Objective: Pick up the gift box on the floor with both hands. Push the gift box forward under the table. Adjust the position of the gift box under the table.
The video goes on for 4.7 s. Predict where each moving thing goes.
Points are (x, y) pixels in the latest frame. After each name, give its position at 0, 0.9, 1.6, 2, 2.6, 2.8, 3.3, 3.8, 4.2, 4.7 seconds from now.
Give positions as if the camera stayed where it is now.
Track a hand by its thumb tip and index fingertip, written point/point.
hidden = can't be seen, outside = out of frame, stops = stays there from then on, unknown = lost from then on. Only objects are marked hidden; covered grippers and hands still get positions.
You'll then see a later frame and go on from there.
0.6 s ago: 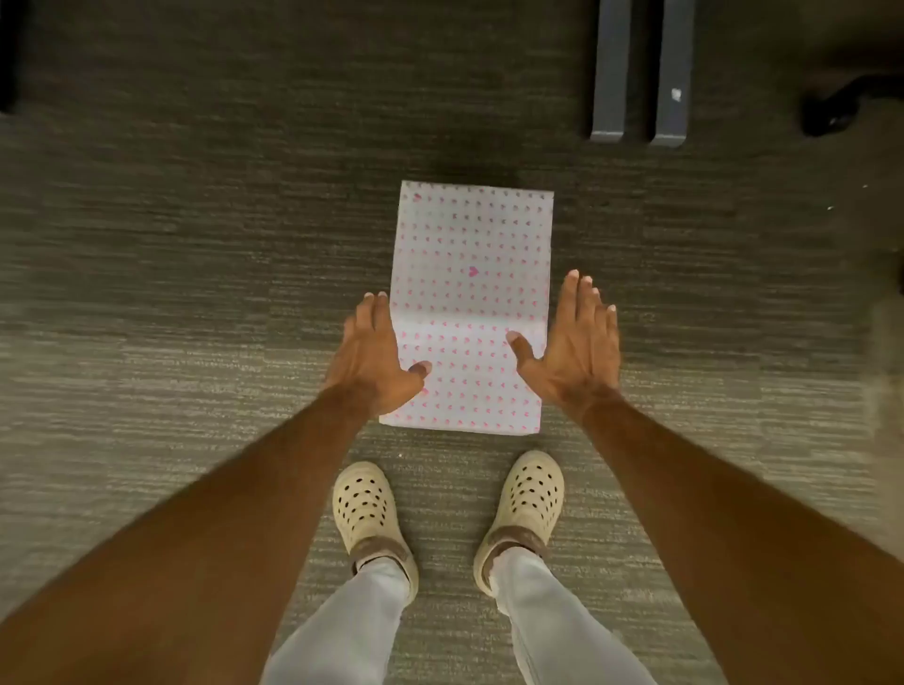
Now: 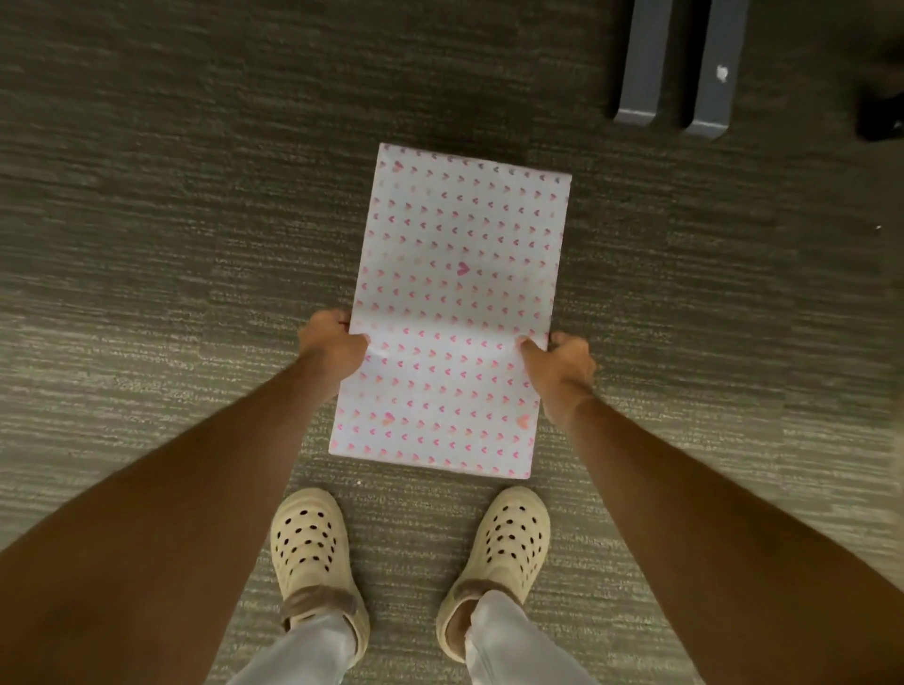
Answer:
white gift box with pink hearts: (453, 309) (431, 167) outside outside outside stops
left hand: (364, 335)/(360, 326) (321, 172)/(331, 171) outside outside outside outside outside outside outside outside
right hand: (521, 334)/(528, 341) (525, 167)/(527, 176) outside unknown

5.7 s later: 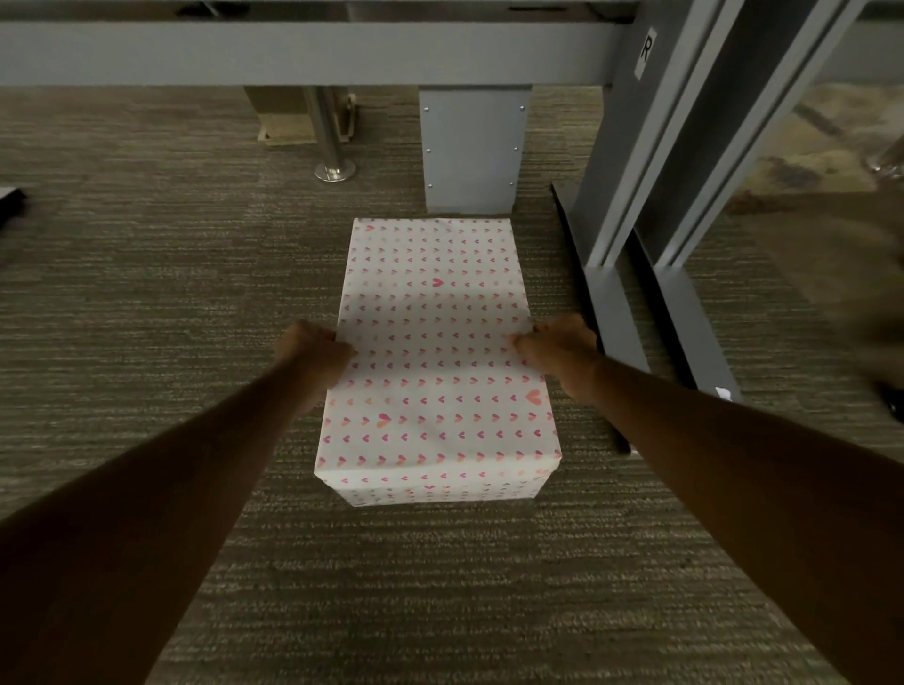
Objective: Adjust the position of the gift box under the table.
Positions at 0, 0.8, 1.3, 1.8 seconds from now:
white gift box with pink hearts: (435, 347) (532, 314) (541, 318) (539, 320)
left hand: (348, 346)/(348, 345) (450, 307)/(436, 302) (459, 310)/(450, 309) (490, 321)/(441, 278)
right hand: (510, 337)/(530, 336) (598, 296)/(613, 295) (605, 303)/(626, 299) (587, 297)/(628, 281)

